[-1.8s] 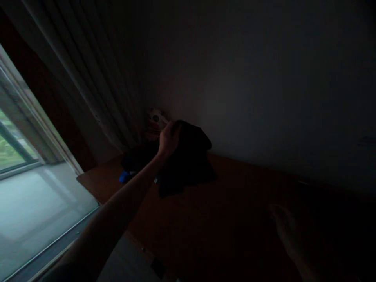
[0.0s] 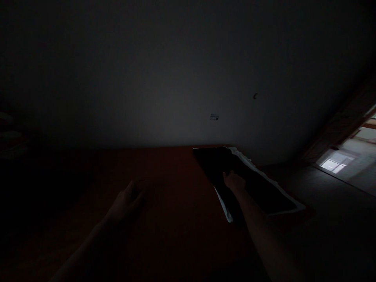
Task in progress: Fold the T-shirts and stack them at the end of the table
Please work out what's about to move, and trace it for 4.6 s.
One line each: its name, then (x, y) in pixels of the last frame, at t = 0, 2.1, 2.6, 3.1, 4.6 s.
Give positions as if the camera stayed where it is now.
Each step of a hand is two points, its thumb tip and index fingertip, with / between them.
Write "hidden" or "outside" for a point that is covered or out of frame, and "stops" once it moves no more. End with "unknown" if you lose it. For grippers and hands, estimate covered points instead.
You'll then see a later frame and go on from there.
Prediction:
black T-shirt: (247, 184) (99, 220) outside outside outside
white T-shirt with dark print: (254, 168) (254, 168) (254, 168) (254, 168) (210, 196)
left hand: (144, 192)/(143, 185) (78, 177)/(76, 171) outside (119, 195)/(125, 185) (150, 192)/(150, 185)
right hand: (225, 172)/(229, 175) (180, 176)/(183, 175) (180, 178)/(183, 178) (180, 177)/(181, 177) (191, 187)/(198, 179)

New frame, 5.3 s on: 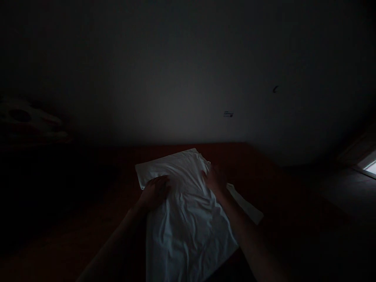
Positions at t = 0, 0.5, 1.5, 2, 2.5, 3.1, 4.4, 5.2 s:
white T-shirt with dark print: (188, 211) (181, 216) (176, 206) (181, 180) (164, 188) (55, 150) (27, 175) (27, 175)
left hand: (169, 186)/(170, 180) (163, 175)/(168, 177) (142, 165)/(146, 168) (141, 171)/(133, 164) unknown
right hand: (202, 172)/(207, 171) (171, 182)/(170, 182) (204, 163)/(206, 167) (208, 175)/(215, 173) (170, 186)/(172, 177) (179, 180)/(182, 181) (178, 180)/(181, 170) (182, 181)/(183, 175)

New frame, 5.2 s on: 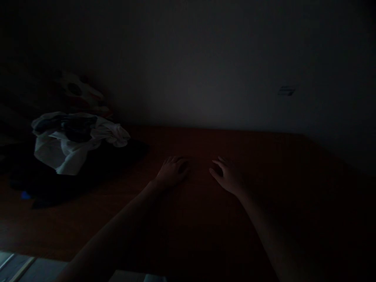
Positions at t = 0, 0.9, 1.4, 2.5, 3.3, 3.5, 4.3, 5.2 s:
white T-shirt with dark print: (75, 139) (75, 139) (75, 139) (75, 139) (75, 139) (75, 139) (87, 139) (206, 166)
left hand: (188, 168)/(188, 160) (188, 168)/(188, 160) (188, 168)/(188, 161) (189, 168)/(188, 161) (188, 168)/(188, 161) (185, 162)/(184, 157) (95, 136)/(68, 123) (200, 184)/(196, 158)
right hand: (210, 169)/(211, 162) (210, 169)/(212, 162) (210, 169)/(211, 162) (210, 169)/(211, 162) (211, 168)/(212, 163) (212, 169)/(213, 163) (214, 167)/(212, 164) (210, 171)/(216, 154)

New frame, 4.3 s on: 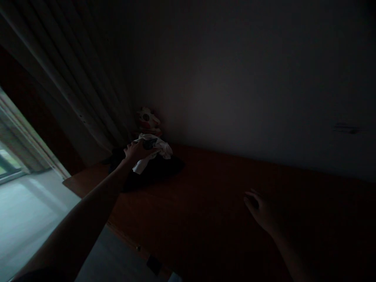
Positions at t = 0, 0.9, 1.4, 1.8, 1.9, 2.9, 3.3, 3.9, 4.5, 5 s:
white T-shirt with dark print: (150, 150) (236, 192) (234, 192) (242, 191) (245, 190) (224, 181) (224, 188) (230, 190) (221, 190) (213, 185)
left hand: (155, 149)/(143, 139) (228, 208)/(226, 182) (228, 207)/(223, 182) (220, 192)/(220, 187) (215, 183)/(217, 183) (193, 167)/(193, 166) (208, 185)/(203, 171) (184, 159)/(183, 159) (222, 206)/(226, 200) (203, 168)/(202, 169)
right hand: (245, 196)/(243, 193) (240, 198)/(247, 182) (237, 205)/(240, 192) unknown

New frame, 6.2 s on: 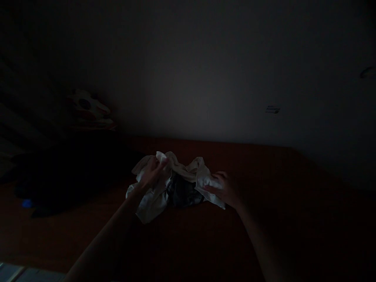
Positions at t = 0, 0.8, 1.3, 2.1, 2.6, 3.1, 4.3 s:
white T-shirt with dark print: (176, 186) (187, 194) (197, 200) (187, 169) (188, 166) (190, 164) (197, 166)
left hand: (165, 159)/(164, 160) (170, 170)/(172, 174) (157, 154)/(163, 150) (170, 209)/(173, 185) (162, 176)/(165, 180) (164, 173)/(159, 162) (133, 162)/(134, 172)
right hand: (208, 182)/(212, 176) (222, 184)/(220, 179) (251, 178)/(247, 169) (213, 191)/(214, 189) (199, 180)/(202, 185) (229, 169)/(226, 168) (249, 172)/(246, 167)

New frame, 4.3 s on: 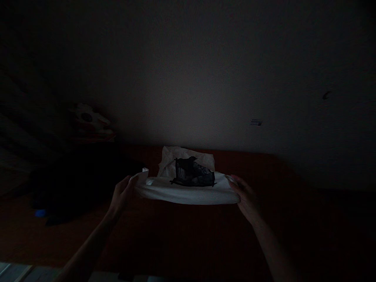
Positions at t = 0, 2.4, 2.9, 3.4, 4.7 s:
white T-shirt with dark print: (189, 178) (187, 206) (184, 203) (186, 204) (180, 214)
left hand: (137, 177)/(136, 184) (127, 204)/(130, 202) (144, 199)/(142, 201) (162, 193)/(164, 186) (120, 193)/(115, 194)
right hand: (231, 181)/(230, 176) (246, 245)/(241, 238) (219, 216)/(216, 210) (213, 192)/(214, 185) (241, 201)/(244, 202)

